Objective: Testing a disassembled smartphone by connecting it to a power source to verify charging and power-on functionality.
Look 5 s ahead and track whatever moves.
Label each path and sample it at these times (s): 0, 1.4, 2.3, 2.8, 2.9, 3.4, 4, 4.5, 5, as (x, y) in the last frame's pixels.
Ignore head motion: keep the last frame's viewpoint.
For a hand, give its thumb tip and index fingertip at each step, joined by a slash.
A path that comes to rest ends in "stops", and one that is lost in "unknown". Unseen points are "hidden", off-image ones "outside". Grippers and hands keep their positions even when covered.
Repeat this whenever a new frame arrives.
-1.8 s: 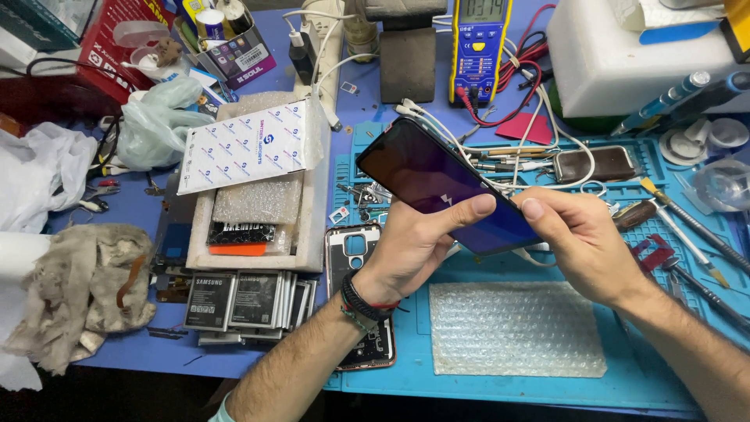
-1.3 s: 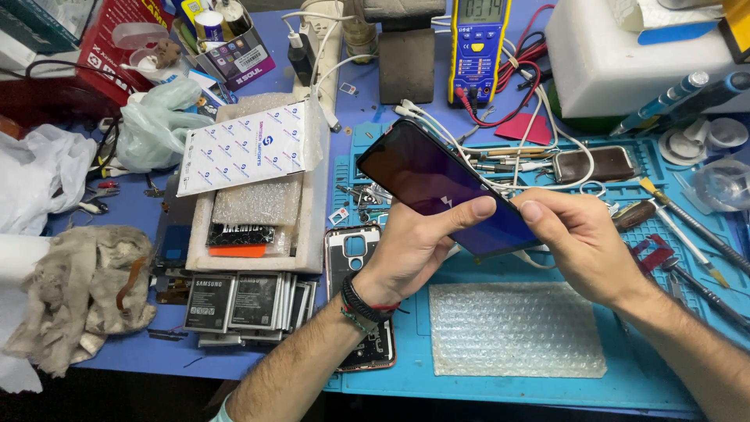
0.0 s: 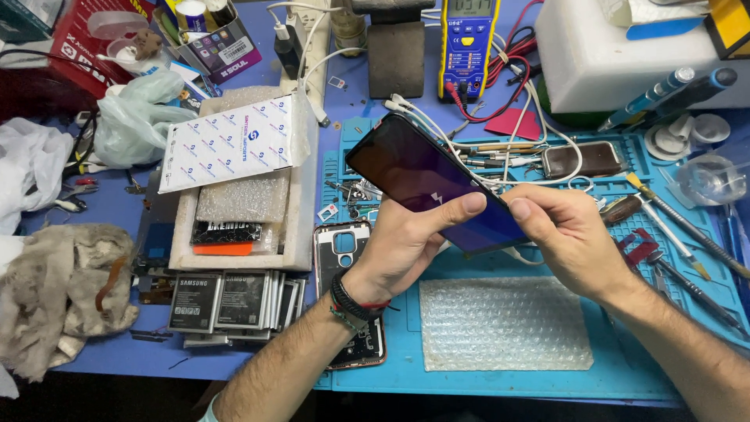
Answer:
left hand: (480, 202)/(459, 214) (479, 206)/(479, 201) (479, 205)/(478, 202) (479, 208)/(484, 202) (480, 207)/(485, 200) (480, 205)/(481, 202) (481, 207)/(480, 203) stops
right hand: (516, 203)/(500, 226) (519, 203)/(504, 222) (518, 203)/(501, 222) (525, 202)/(518, 221) (527, 201)/(517, 217) (524, 204)/(508, 218) (520, 205)/(505, 220) (519, 206)/(503, 224) (516, 205)/(499, 224)

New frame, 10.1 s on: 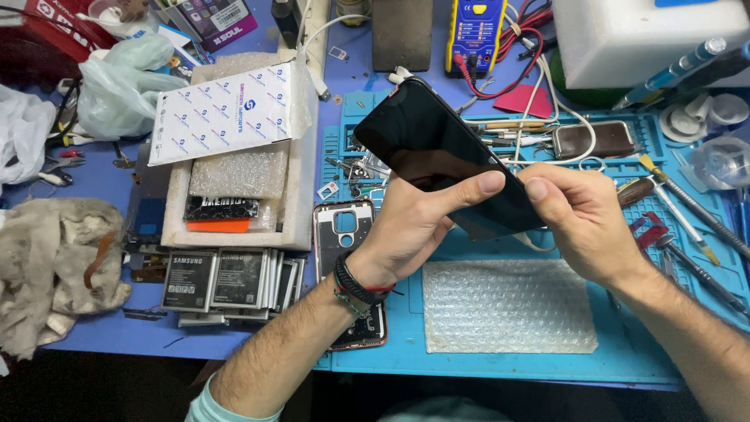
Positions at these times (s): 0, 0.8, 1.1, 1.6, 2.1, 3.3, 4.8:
black smartphone: (450, 159) (460, 167) (461, 168) (465, 170) (461, 169) stops
left hand: (496, 183)/(494, 186) (505, 195)/(511, 170) (501, 193)/(502, 177) (509, 196)/(516, 183) (511, 192)/(524, 182) (507, 190)/(517, 180) (506, 194)/(517, 178)
right hand: (531, 183)/(509, 207) (513, 159)/(511, 148) (501, 153)/(500, 161) (498, 163)/(501, 174) (495, 155)/(501, 171) stops

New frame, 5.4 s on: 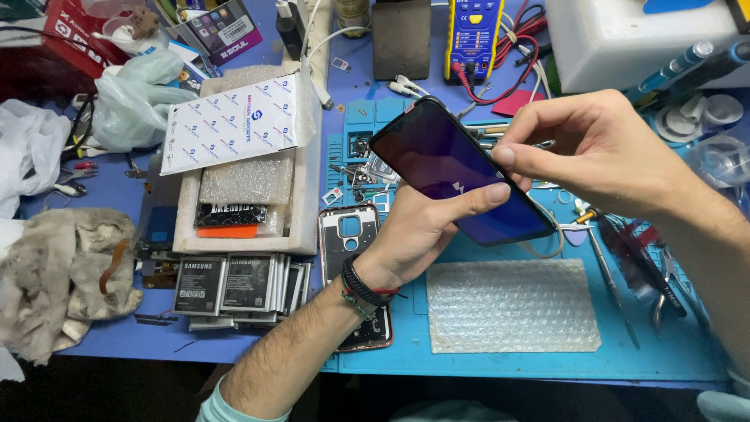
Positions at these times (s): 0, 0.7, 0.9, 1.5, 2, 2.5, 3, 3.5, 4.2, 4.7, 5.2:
black smartphone: (462, 172) (462, 171) (461, 171) (437, 153) (451, 158) (442, 154) (445, 156) (449, 160) (448, 159) (451, 160) (454, 161)
white charging cable: (540, 254) (540, 254) (540, 254) (540, 254) (527, 227) (515, 225) (518, 225) (522, 226) stops
left hand: (506, 192)/(516, 174) (511, 192)/(518, 176) (510, 191)/(518, 175) (483, 173)/(475, 172) (493, 181)/(483, 182) (483, 170)/(474, 171) (485, 172)/(472, 177) (490, 178)/(480, 177) (491, 180)/(488, 162) (493, 182)/(484, 180) (494, 184)/(498, 176)
right hand: (493, 156)/(502, 174) (498, 157)/(504, 170) (496, 156)/(503, 169) (578, 198)/(555, 170) (515, 236)/(520, 225) (511, 238)/(512, 226) (515, 239)/(512, 225) (517, 235)/(514, 221) (518, 234)/(518, 218) (517, 236)/(525, 222) (520, 235)/(536, 229)

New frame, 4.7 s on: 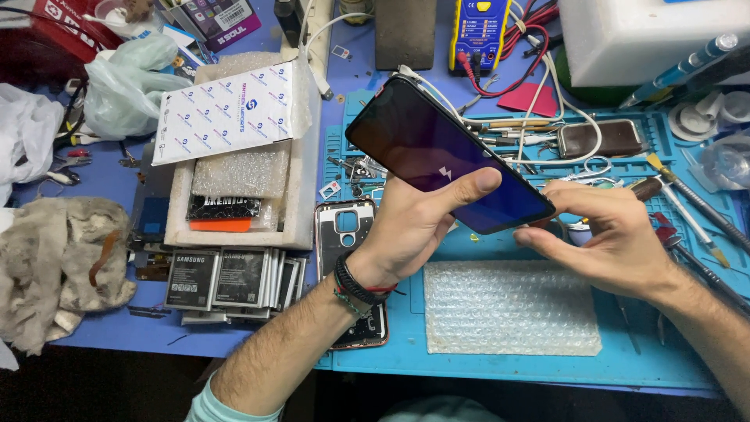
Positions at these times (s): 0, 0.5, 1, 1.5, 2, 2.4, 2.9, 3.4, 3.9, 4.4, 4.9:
white charging cable: (524, 227) (527, 230) (527, 235) (541, 248) stops
left hand: (493, 180)/(484, 177) (494, 182)/(499, 173) (494, 186)/(497, 175) (493, 186)/(488, 167) (495, 191)/(493, 162) (502, 190)/(519, 173) (499, 189)/(501, 173) (500, 190)/(515, 178) (502, 192)/(512, 180) (498, 189)/(506, 154) (495, 187)/(503, 148)
right hand: (517, 236)/(525, 222) (520, 235)/(537, 229) (535, 242)/(530, 199) (592, 162)/(559, 164) (504, 121)/(494, 125) (478, 144)/(480, 155) (484, 155)/(490, 165) (487, 157)/(494, 167) (489, 156)/(493, 165) stops

